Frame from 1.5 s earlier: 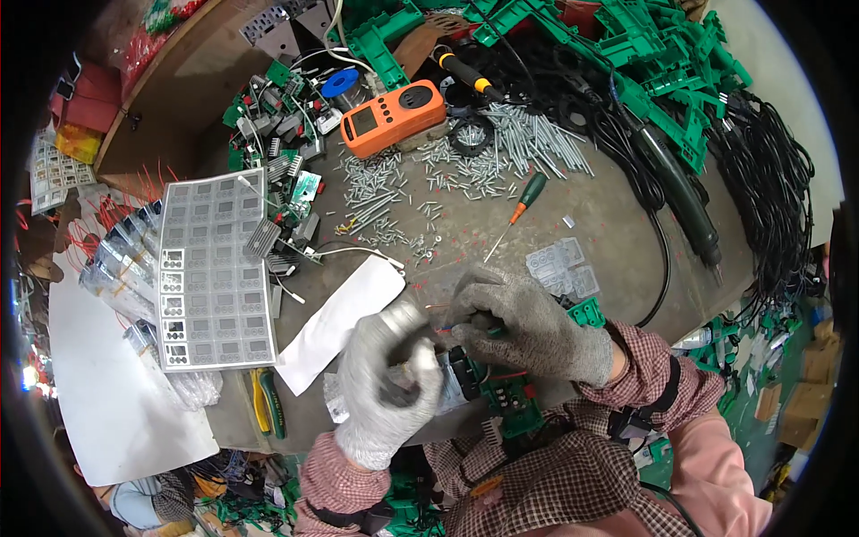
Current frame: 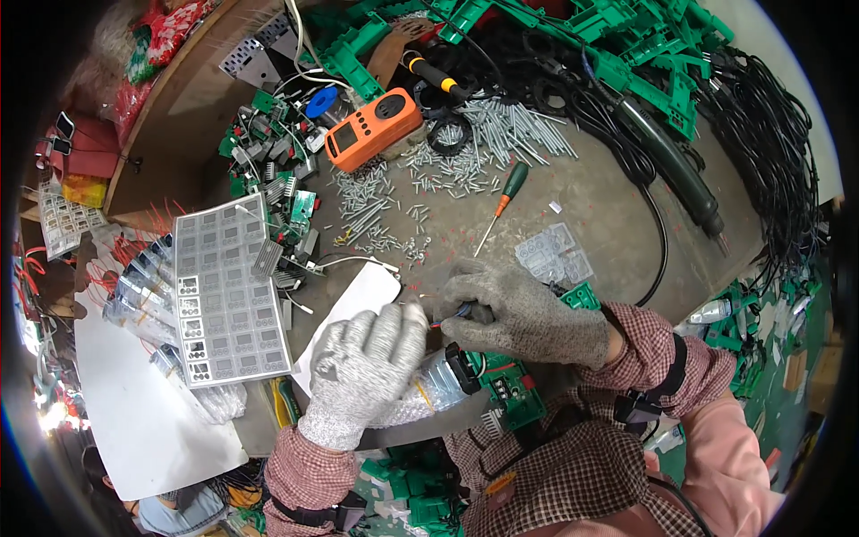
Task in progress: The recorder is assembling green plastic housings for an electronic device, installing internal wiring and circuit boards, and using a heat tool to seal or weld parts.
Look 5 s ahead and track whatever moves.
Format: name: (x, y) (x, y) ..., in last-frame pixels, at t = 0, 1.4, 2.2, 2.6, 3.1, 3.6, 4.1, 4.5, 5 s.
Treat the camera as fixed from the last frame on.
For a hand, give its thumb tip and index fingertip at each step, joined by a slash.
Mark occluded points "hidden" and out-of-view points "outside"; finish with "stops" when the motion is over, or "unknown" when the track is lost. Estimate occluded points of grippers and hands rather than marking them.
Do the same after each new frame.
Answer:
green plastic housing assembly with wrapped metal plate: (494, 368) (491, 368) (492, 372) (492, 370) (489, 365) (491, 356) (486, 347) stops
dark green electric screwdriver: (671, 166) (671, 166) (671, 166) (671, 166) (671, 166) (671, 166) (671, 166) (671, 166) (659, 135)
left hand: (415, 347)/(406, 310) (400, 313)/(402, 281) (438, 351)/(428, 341) (427, 354)/(417, 331) (448, 356)/(436, 343) (490, 412)/(495, 392) (484, 401)/(492, 379) (486, 392)/(482, 358) (481, 396)/(498, 362)
right hand: (451, 332)/(441, 313) (456, 342)/(448, 328) (452, 343)/(448, 326) (454, 341)/(447, 322) (472, 339)/(454, 324) (519, 342)/(501, 327) (518, 393)/(509, 372) (543, 363)/(528, 332) (665, 165)/(669, 119)

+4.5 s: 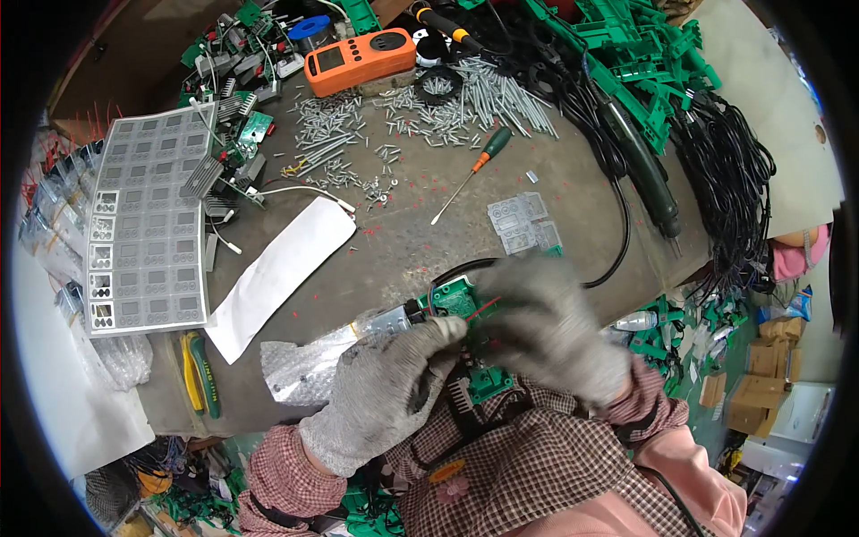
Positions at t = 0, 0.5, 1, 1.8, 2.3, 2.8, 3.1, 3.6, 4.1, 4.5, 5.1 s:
dark green electric screwdriver: (642, 166) (636, 143) (684, 261) (655, 401) (666, 338) (665, 335) (681, 359) (680, 318) (669, 311) (672, 295) (672, 332)
left hand: (452, 361)/(452, 319) (446, 364)/(476, 322) (443, 357)/(489, 300) (437, 360)/(479, 293) (434, 358)/(478, 285) (443, 356)/(483, 287) (443, 359)/(486, 290) (450, 374)/(467, 335) (452, 374)/(464, 339) (457, 374)/(460, 334) (434, 381)/(458, 327)
right hand: (509, 335)/(504, 294) (637, 170)/(650, 132) (799, 230)/(689, 72) (790, 324)/(627, 258) (752, 350)/(608, 277) (713, 344)/(581, 266) (696, 324)/(565, 241) (683, 323)/(577, 244) (656, 328)/(570, 253) (667, 315)/(597, 250) (644, 323)/(587, 257)

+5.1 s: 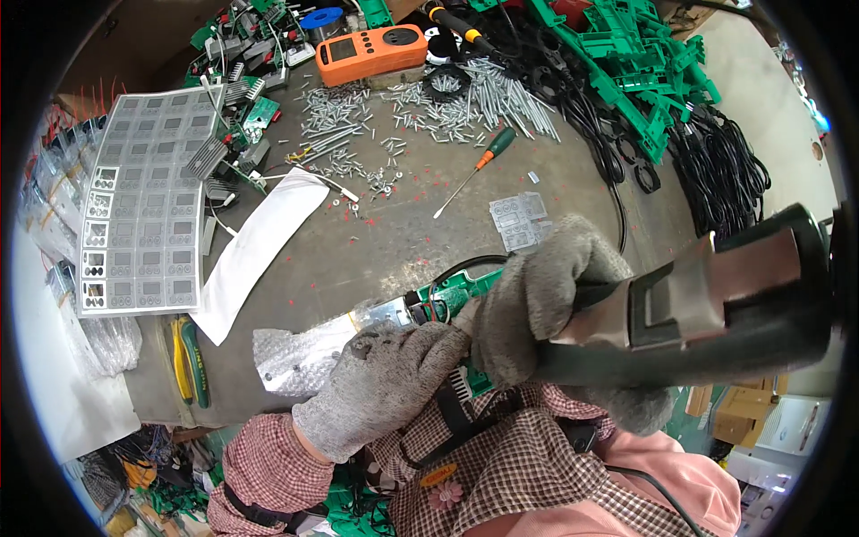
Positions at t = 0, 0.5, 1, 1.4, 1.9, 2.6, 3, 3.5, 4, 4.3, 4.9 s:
green plastic housing assembly with wrapped metal plate: (448, 298) (458, 294) (465, 322) (458, 310) (457, 308) (457, 305) (453, 306) (462, 300) (444, 335) (457, 330) (460, 319)
dark green electric screwdriver: (664, 329) (645, 229) (539, 297) (700, 267) (704, 269) (693, 331) (672, 330) (663, 342) (500, 298) (536, 268) (665, 239)
left hand: (429, 376)/(454, 322) (436, 364)/(462, 312) (461, 327)/(453, 309) (431, 369)/(464, 355) (424, 381)/(477, 348) (430, 378)/(483, 339) (428, 378)/(472, 335) (438, 388)/(465, 347) (415, 337)/(411, 320) (446, 308)/(423, 247) (429, 367)/(444, 344)
right hand: (638, 319)/(582, 256) (656, 255)/(577, 184) (530, 341)/(486, 302) (685, 277)/(677, 197) (679, 278)/(692, 199) (708, 392)/(662, 233) (663, 444)/(595, 329) (616, 322)/(537, 289) (491, 358)/(446, 311) (522, 329)/(469, 259) (617, 273)/(621, 191)

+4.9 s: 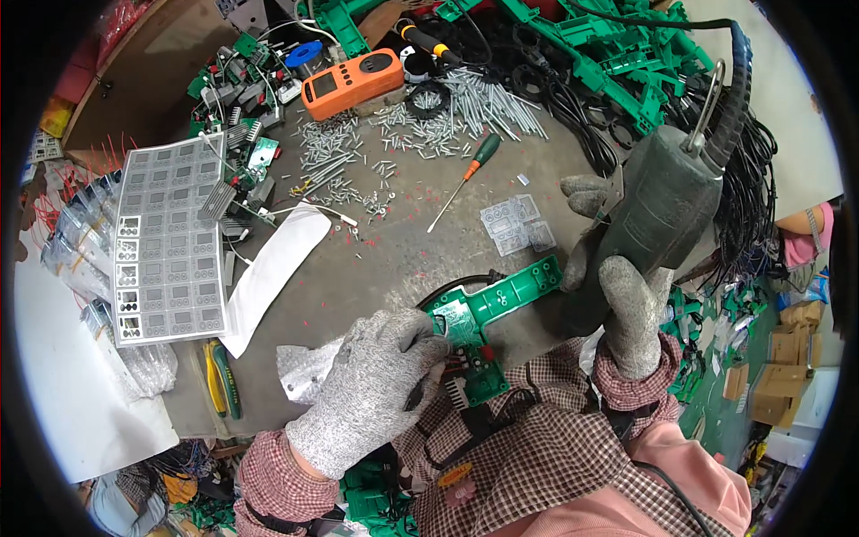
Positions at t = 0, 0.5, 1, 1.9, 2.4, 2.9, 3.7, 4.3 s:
green plastic housing assembly with wrapped metal plate: (459, 325) (464, 325) (465, 326) (469, 320) (455, 328) (438, 319) (451, 340) (451, 340)
dark green electric screwdriver: (644, 228) (650, 228) (680, 260) (648, 333) (628, 229) (417, 133) (529, 197) (602, 247)
left hand: (431, 371)/(443, 349) (443, 379)/(446, 358) (442, 368)/(448, 346) (441, 367)/(447, 339) (471, 424)/(475, 401) (545, 403)/(552, 374) (397, 290)/(380, 277) (424, 322)/(411, 287)
right hand: (590, 270)/(596, 184) (606, 273)/(589, 191) (682, 289)/(645, 194) (612, 456)/(515, 337) (638, 291)/(592, 169) (466, 137)/(469, 86) (577, 200)/(528, 104) (634, 293)/(567, 130)

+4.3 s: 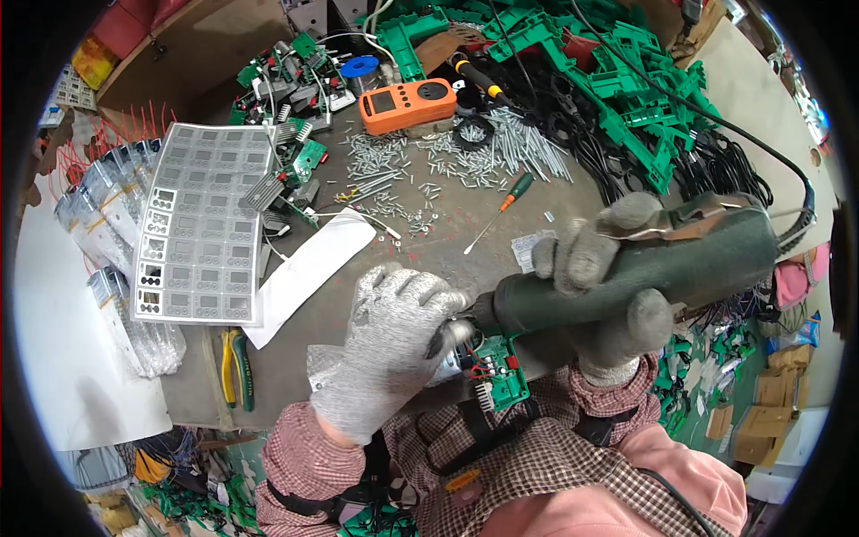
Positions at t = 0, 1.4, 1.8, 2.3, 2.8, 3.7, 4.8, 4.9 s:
green plastic housing assembly with wrapped metal plate: (491, 357) (490, 345) (490, 348) (499, 342) (501, 327) (509, 331) stops
dark green electric screwdriver: (628, 275) (652, 346) (659, 355) (637, 389) (652, 200) (657, 226) stops
sheet of gray stickers: (204, 226) (204, 226) (204, 226) (204, 226) (204, 226) (287, 281) (370, 342) (367, 340)
left hand: (458, 332)/(452, 299) (473, 405)/(508, 290) (477, 407)/(510, 291) (482, 395)/(513, 288) (425, 368)/(427, 328) (219, 239)/(192, 154) (281, 248)/(285, 164) (278, 244)/(280, 160)
right hand: (655, 304)/(613, 186) (627, 417)/(600, 308) (629, 420)/(598, 336) (555, 428)/(546, 360) (655, 233)/(670, 191) (259, 198)/(174, 114) (356, 259)/(317, 238) (359, 253)/(318, 228)

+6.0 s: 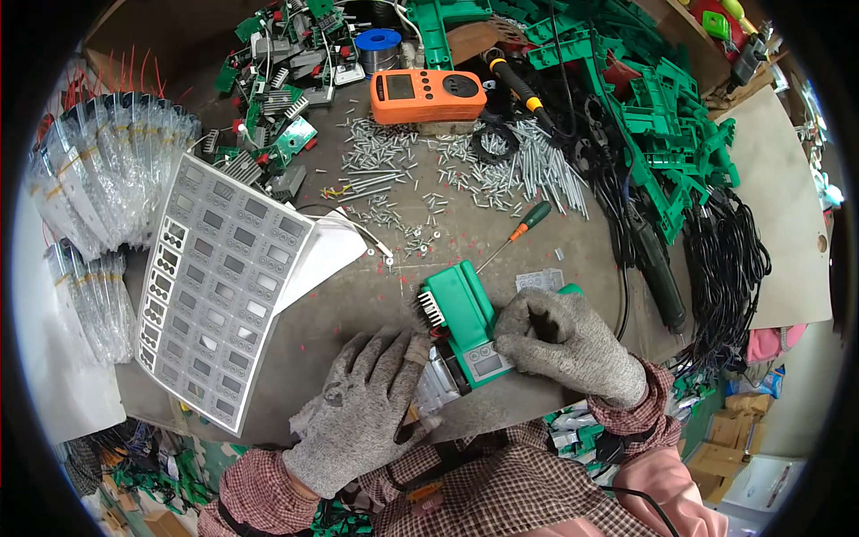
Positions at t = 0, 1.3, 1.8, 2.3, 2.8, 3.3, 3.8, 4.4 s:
green plastic housing assembly with wrapped metal plate: (467, 338) (468, 329) (464, 328) (477, 398) (444, 403) (457, 364) (464, 370) (462, 370)
small screwdriver with green and orange handle: (517, 234) (517, 234) (517, 234) (517, 234) (517, 234) (517, 234) (548, 331) (526, 336)
left hand: (437, 421)/(418, 338) (429, 416)/(452, 361) (425, 414)/(425, 337) (414, 433)/(439, 402) (391, 445)/(401, 372) (439, 437)/(442, 330) (455, 448)/(476, 330) (458, 435)/(458, 306)
right hand: (501, 347)/(500, 335) (506, 384)/(492, 347) (501, 385)/(479, 351) (594, 349)/(578, 315) (571, 384)/(567, 358) (590, 264)/(584, 245) (553, 335)/(546, 320) (534, 344)/(527, 331)

